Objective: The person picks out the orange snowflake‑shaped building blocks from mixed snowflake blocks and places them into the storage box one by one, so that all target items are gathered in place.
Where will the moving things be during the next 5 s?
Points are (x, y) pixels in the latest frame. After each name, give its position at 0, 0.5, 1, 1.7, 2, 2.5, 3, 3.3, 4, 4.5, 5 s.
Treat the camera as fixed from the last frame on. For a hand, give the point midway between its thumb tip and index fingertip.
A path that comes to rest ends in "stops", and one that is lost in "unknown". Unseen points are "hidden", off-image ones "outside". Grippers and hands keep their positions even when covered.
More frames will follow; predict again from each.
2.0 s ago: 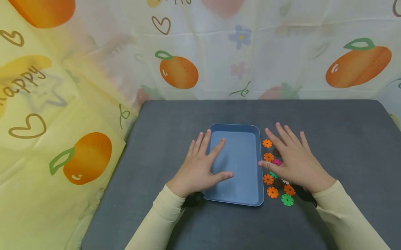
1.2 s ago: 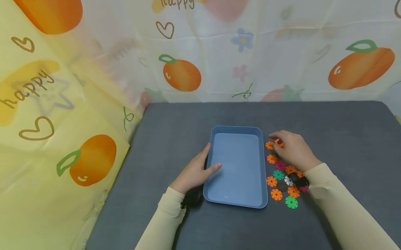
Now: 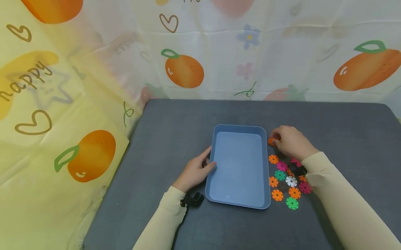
orange snowflake block: (271, 141) (258, 132) (236, 132) (223, 135) stops
right hand: (267, 140) (255, 131) (235, 132) (224, 136) (225, 137) (226, 137) (225, 137) (227, 138) (252, 143) (267, 153) (268, 161)

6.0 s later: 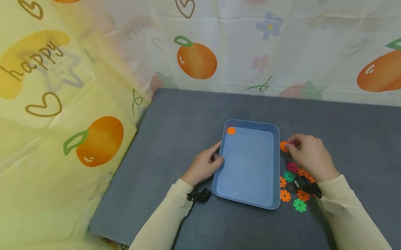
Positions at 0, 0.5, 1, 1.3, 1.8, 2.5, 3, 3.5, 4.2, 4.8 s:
orange snowflake block: (284, 147) (265, 136) (247, 133) (239, 133) (232, 136) (229, 138) stops
right hand: (281, 145) (263, 137) (246, 133) (238, 132) (232, 136) (231, 140) (232, 141) (232, 140) (231, 143) (245, 142)

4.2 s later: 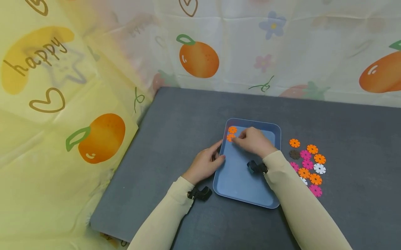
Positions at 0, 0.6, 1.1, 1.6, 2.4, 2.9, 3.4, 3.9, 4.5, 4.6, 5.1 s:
orange snowflake block: (283, 182) (283, 182) (283, 182) (283, 182) (283, 179) (283, 179) (283, 180) (287, 174) (282, 159) (279, 158) (262, 151)
right hand: (231, 142) (246, 141) (259, 146) (277, 163) (277, 182) (278, 181) (277, 182) (284, 176) (280, 162) (277, 160) (260, 153)

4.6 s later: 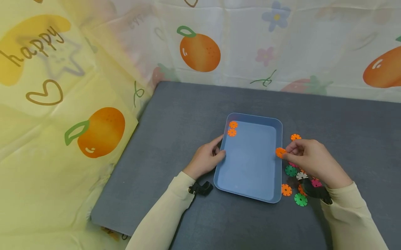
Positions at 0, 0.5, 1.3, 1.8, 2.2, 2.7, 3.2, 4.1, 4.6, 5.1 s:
orange snowflake block: (281, 153) (263, 146) (238, 141) (231, 141) stops
right hand: (279, 155) (261, 148) (236, 142) (231, 142) (231, 142) (232, 143) (231, 142) (232, 139) (245, 142) (259, 156)

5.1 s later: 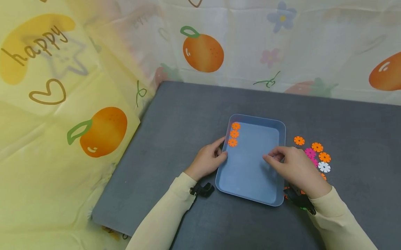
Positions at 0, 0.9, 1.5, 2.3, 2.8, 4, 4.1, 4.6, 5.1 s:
orange snowflake block: (286, 194) (288, 193) (289, 193) (293, 175) (273, 165) (235, 153) (234, 152) stops
right hand: (261, 159) (283, 188) (284, 194) (290, 175) (271, 165) (233, 153) stops

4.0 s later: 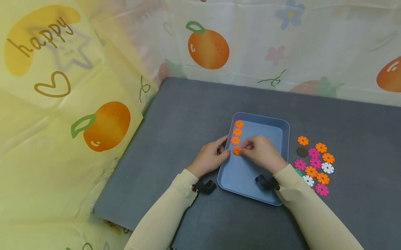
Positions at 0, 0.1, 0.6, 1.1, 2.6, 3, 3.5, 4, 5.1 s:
right hand: (236, 151) (236, 151) (235, 151) (237, 150) (256, 154) (279, 159) (299, 174) (306, 190) (305, 193)

